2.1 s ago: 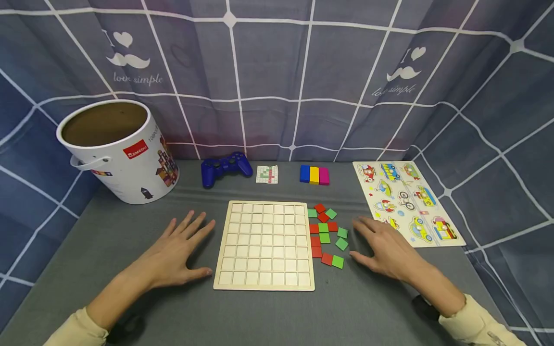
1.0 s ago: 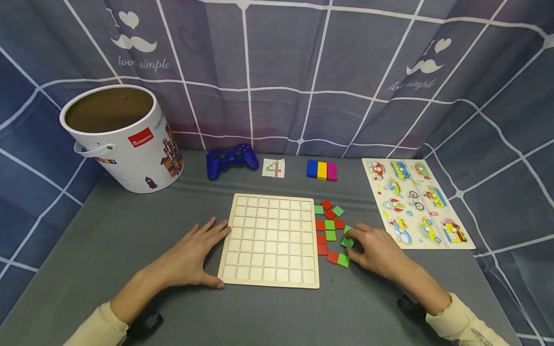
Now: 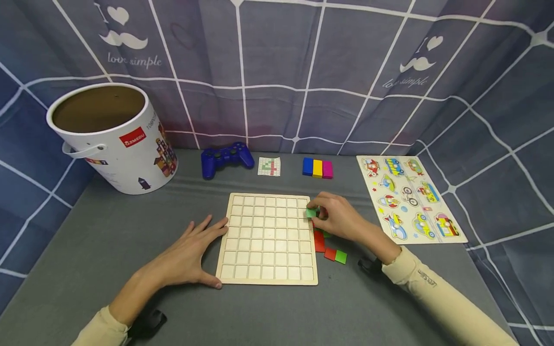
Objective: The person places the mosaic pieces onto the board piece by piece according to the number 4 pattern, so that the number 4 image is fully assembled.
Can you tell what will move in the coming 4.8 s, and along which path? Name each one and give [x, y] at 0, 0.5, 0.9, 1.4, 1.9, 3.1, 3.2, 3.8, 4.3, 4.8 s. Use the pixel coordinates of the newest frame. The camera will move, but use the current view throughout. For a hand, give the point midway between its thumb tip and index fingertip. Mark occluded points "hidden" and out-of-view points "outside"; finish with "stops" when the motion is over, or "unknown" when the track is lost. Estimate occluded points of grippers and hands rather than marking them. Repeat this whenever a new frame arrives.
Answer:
green square tile: [310, 213] [295, 208] [286, 203] [282, 202] stops
green square tile: hidden hidden hidden hidden hidden [334, 207] [334, 207] [334, 204] [312, 202] [287, 205]
right hand: [309, 216] [293, 209] [284, 204] [278, 204] [288, 201] [334, 210] [334, 210] [334, 206] [311, 205] [285, 207]

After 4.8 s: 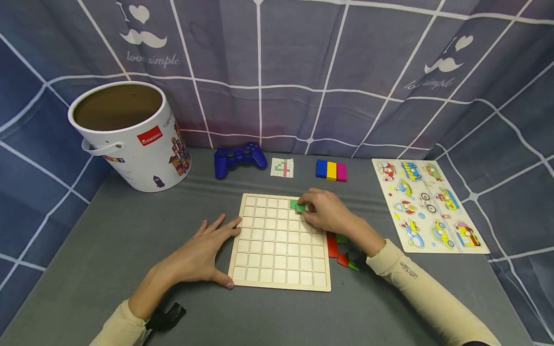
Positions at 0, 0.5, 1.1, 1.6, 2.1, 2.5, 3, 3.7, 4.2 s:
green square tile: [300, 208] [293, 211] [282, 214] stops
right hand: [299, 210] [291, 213] [280, 217] [281, 216] [292, 212] [323, 215] [338, 242] stops

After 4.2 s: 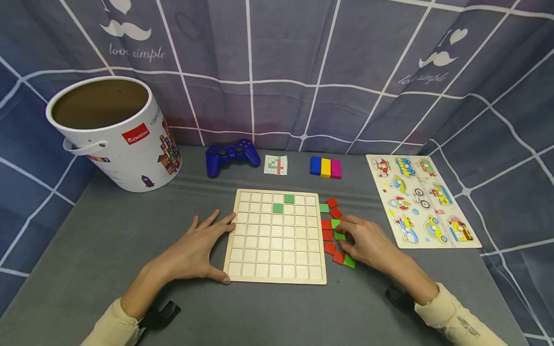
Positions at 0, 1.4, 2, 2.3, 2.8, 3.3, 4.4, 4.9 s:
bright green square tile: [339, 235] [293, 223] [266, 219] stops
bright green square tile: [335, 223] [335, 223] [335, 223] [335, 223] hidden hidden [321, 223] [278, 225]
right hand: [337, 240] [289, 227] [262, 222] [262, 224] [278, 221] [329, 223] [318, 227] [275, 230]

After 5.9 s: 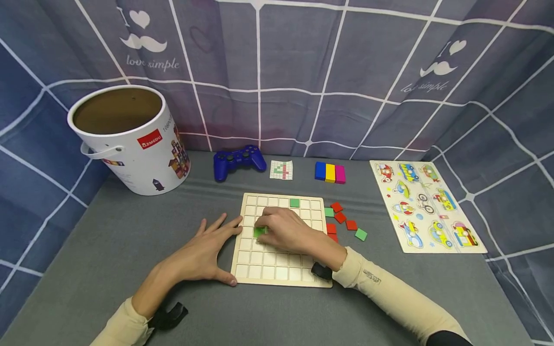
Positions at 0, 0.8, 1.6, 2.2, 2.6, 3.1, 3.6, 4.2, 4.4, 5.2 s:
green square tile: [329, 211] [329, 211] [329, 212] [288, 227] [263, 244] [257, 244] stops
bright green square tile: [355, 264] [355, 264] [355, 264] hidden hidden hidden hidden [356, 261] [356, 261] [352, 252]
right hand: [255, 238] [325, 213] [326, 214] [286, 231] [261, 248] [254, 250] [302, 239] [350, 264] [355, 268] [350, 257]

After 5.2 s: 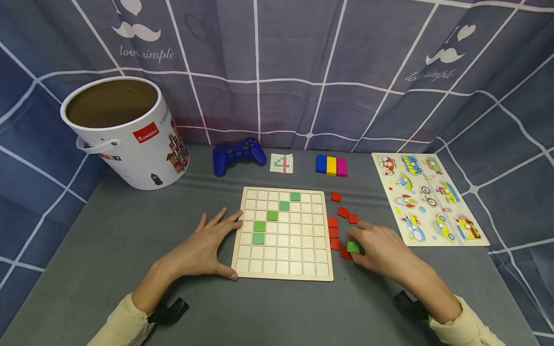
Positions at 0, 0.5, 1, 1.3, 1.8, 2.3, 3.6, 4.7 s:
bright green square tile: [353, 247] [304, 240] [276, 240] [270, 240] stops
green square tile: [362, 229] [362, 229] [362, 229] [362, 229] [362, 229] hidden [348, 231] [289, 238]
right hand: [351, 252] [301, 246] [274, 244] [267, 245] [276, 243] [329, 236] [345, 233] [286, 243]

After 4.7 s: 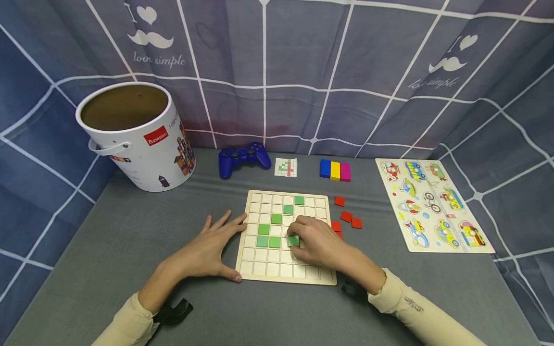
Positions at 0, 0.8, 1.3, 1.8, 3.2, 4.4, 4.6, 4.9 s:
red square tile: hidden hidden [340, 202] [336, 199] [299, 210] stops
red square tile: [346, 216] [346, 216] hidden hidden hidden [333, 210] [318, 215] [304, 219]
right hand: [290, 245] [287, 241] [334, 207] [336, 202] [316, 208] [330, 214] [316, 218] [304, 221]

